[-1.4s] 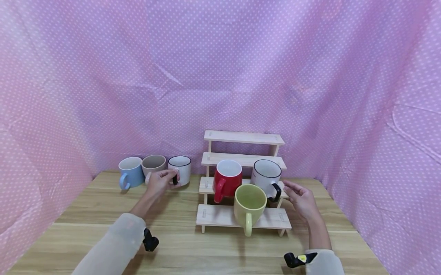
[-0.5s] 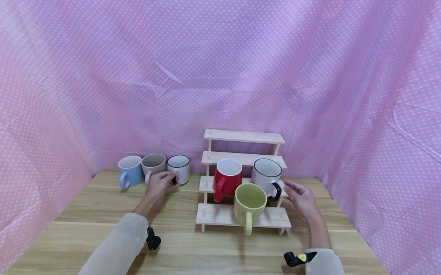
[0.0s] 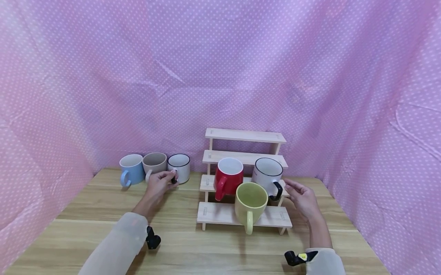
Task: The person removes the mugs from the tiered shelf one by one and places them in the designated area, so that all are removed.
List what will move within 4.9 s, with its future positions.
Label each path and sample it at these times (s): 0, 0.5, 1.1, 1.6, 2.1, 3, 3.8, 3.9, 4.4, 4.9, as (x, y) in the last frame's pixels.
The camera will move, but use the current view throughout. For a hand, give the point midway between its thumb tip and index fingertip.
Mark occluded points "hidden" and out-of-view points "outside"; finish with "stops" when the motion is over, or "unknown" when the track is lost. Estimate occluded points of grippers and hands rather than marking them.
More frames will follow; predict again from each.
red mug with white inside: (229, 176) (229, 176) (229, 176) (229, 176) (229, 176) (229, 176) (229, 176) (229, 176) (225, 178) (208, 174)
left hand: (173, 175) (172, 175) (171, 175) (171, 169) (189, 172) (218, 187) (223, 189) (221, 189) (213, 190) (193, 187)

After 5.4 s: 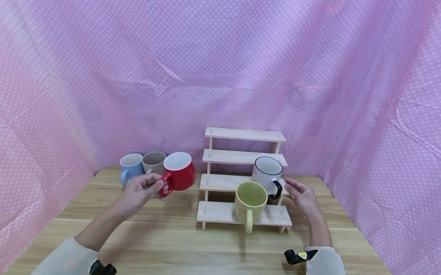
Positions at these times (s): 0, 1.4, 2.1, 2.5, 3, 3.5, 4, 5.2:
red mug with white inside: (179, 171) (120, 189) (110, 196) stops
left hand: (163, 186) (102, 207) (90, 215) (91, 213) (90, 211) (92, 209) (98, 181) (185, 158)

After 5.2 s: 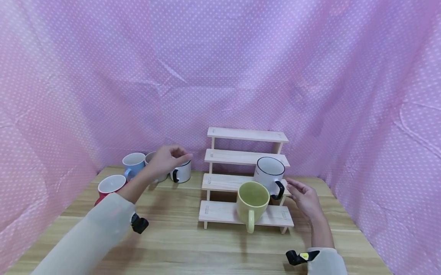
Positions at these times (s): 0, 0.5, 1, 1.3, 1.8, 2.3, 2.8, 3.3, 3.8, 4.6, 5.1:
left hand: (187, 158) (218, 161) (248, 176) (262, 183) (277, 194) (278, 194) (279, 196) (282, 196) (288, 196) (297, 194) (296, 190)

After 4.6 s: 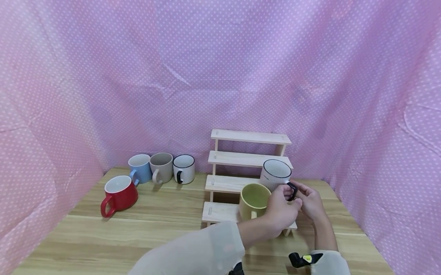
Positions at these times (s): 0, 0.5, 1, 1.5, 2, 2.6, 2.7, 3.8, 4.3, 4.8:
large white mug with black rim and handle: (275, 176) (275, 176) (275, 175) (274, 174) (276, 170) (274, 156) (271, 154) (218, 142) (190, 147) (166, 158)
left hand: (300, 195) (299, 191) (298, 189) (296, 187) (296, 181) (292, 171) (289, 168) (229, 157) (197, 162) (168, 169)

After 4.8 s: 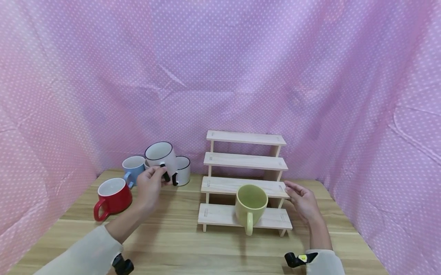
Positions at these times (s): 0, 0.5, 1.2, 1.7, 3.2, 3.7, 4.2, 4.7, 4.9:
large white mug with black rim and handle: (161, 159) (142, 171) (136, 182) (141, 191) stops
left hand: (163, 170) (138, 184) (127, 199) (128, 207) (124, 199) (141, 190) (168, 190) (186, 193) (196, 196)

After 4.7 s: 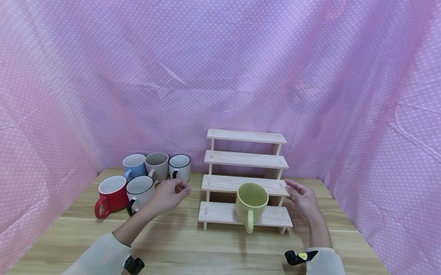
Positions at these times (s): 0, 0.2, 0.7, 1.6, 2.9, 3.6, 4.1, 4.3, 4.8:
yellow-green mug: (252, 203) (252, 203) (252, 203) (252, 203) (250, 203) (251, 204) (241, 192) (234, 187) (206, 177)
left hand: (186, 191) (196, 195) (220, 207) (249, 231) (243, 220) (239, 220) (228, 208) (221, 202) (191, 193)

